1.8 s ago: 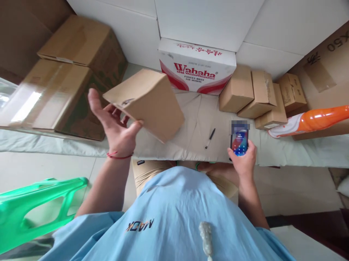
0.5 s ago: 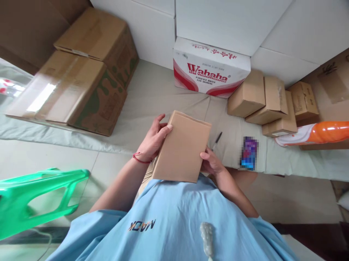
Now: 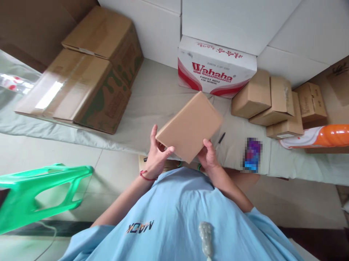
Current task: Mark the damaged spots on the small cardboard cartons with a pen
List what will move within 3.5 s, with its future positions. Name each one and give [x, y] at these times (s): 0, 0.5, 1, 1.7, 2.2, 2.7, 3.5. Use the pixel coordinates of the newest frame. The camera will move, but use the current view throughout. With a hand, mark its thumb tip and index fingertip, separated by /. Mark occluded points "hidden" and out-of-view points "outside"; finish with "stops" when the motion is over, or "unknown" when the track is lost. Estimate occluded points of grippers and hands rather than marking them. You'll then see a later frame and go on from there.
small brown cardboard carton: [190, 128] [136, 74] [141, 54] [138, 61] stops
small brown carton with torn corner: [251, 94] [251, 94] [251, 94] [251, 94] [251, 94] [251, 93] [251, 138]
left hand: [174, 147]/[155, 125] [154, 102]/[111, 75] [158, 83]/[124, 55] [167, 111]/[158, 100] [171, 122]/[168, 116] stops
right hand: [204, 139]/[201, 132] [211, 150]/[207, 147] [239, 167]/[234, 167] [252, 146]/[256, 144] [247, 107]/[275, 98] [241, 103]/[263, 99] [267, 156]/[288, 153]

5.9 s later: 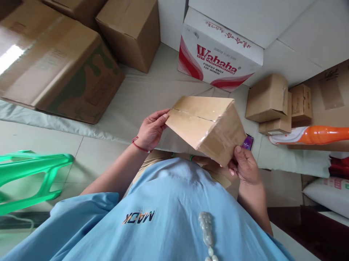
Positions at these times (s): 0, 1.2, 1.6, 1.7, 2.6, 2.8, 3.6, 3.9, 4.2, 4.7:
small brown carton with torn corner: [206, 128] [199, 130] [198, 132] [202, 135] [198, 139] [198, 135] [199, 134] [198, 134] [193, 134] [191, 131]
black and white pen: hidden hidden hidden hidden hidden hidden [246, 124] [229, 105] [195, 104] [201, 103]
left hand: [170, 114]/[171, 111] [173, 113]/[177, 110] [170, 117]/[168, 129] [171, 120]/[166, 132] [183, 134]/[163, 145] [181, 134]/[168, 141] [190, 136]/[195, 129] [191, 137]/[195, 128] [186, 138]/[189, 133] [167, 137]/[178, 124]
right hand: [236, 148]/[233, 164] [220, 151]/[217, 162] unknown

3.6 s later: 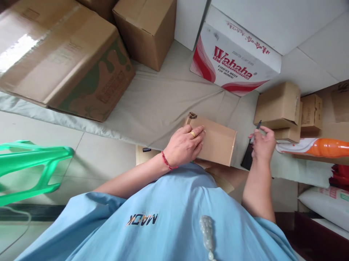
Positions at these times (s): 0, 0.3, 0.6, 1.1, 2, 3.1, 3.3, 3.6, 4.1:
small brown carton with torn corner: [212, 141] [211, 141] [208, 141] [206, 138] stops
black and white pen: [255, 132] [247, 114] [210, 110] [216, 108] [210, 111] [209, 110] [208, 110] [212, 110] [209, 111]
left hand: [202, 142]/[207, 134] [203, 143]/[206, 134] [199, 144]/[202, 139] [179, 142]/[191, 128] stops
right hand: [254, 129]/[258, 128] [243, 118]/[239, 111] [212, 98]/[206, 108] [204, 106]/[202, 109] [198, 110]/[196, 115] [198, 108]/[196, 113] [198, 109]/[196, 114] [201, 109]/[199, 115] [198, 110]/[196, 116]

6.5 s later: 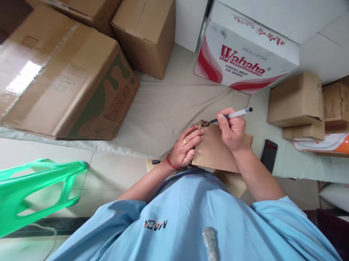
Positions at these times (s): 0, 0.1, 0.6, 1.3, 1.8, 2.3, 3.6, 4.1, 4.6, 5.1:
small brown carton with torn corner: [221, 148] [222, 148] [224, 149] [229, 151] stops
black smartphone: [269, 155] [269, 155] [270, 155] [271, 155] [266, 153] [266, 154] [225, 145] [251, 151] [264, 155] [269, 159]
black and white pen: [231, 115] [227, 117] [308, 120] [259, 140] [243, 147] stops
left hand: [194, 153]/[204, 138] [194, 154]/[204, 138] [194, 152]/[205, 138] [221, 162]/[225, 162] [220, 157]/[223, 156] [218, 158]/[223, 156] [201, 156]/[202, 148] [191, 145]/[191, 140] [189, 142]/[187, 138] [194, 146]/[196, 144]
right hand: [218, 113]/[216, 121] [217, 115]/[215, 122] [294, 110]/[290, 107] [256, 149]/[266, 141] [256, 157]/[274, 159] [257, 155]/[271, 158] [212, 157]/[236, 141] unknown

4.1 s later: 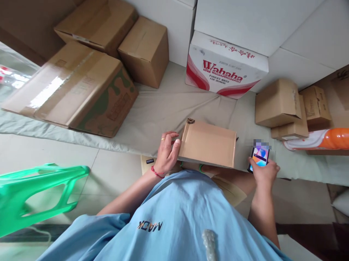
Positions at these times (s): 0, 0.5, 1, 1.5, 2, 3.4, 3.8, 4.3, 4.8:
small brown carton with torn corner: [208, 144] [208, 144] [210, 142] [229, 130] [209, 128] [147, 95] [136, 90] [130, 88] [125, 86]
black smartphone: [240, 149] [254, 154] [258, 154] stops
left hand: [178, 141]/[179, 137] [178, 139]/[178, 138] [179, 140]/[184, 141] [204, 168]/[198, 134] [199, 168]/[188, 126] [151, 118]/[132, 94] [148, 113]/[128, 95] [143, 110]/[128, 97] [139, 110]/[127, 93]

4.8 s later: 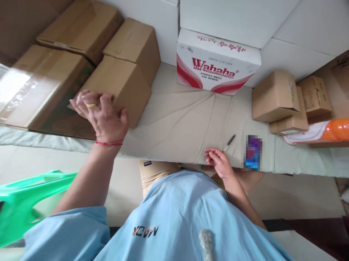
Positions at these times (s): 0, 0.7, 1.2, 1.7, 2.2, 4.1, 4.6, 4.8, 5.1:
small brown carton with taped seam: [275, 96] [275, 96] [275, 95] [270, 105] [221, 140] [192, 140] [210, 139] [218, 139] [240, 151]
left hand: [130, 114]/[116, 97] [138, 129]/[132, 126] [154, 139]/[155, 141] [154, 139]/[155, 141] [181, 156]/[179, 122] [156, 127]/[176, 130] [173, 137]/[175, 126] [190, 146]/[186, 124] [209, 159]/[206, 138]
right hand: [209, 152]/[206, 152] [221, 146]/[219, 146] [266, 111]/[308, 102] [280, 128]/[295, 124] [249, 156]/[242, 144] [230, 152]/[232, 136] [237, 145]/[234, 138] [245, 147]/[237, 142] [267, 156]/[266, 146]

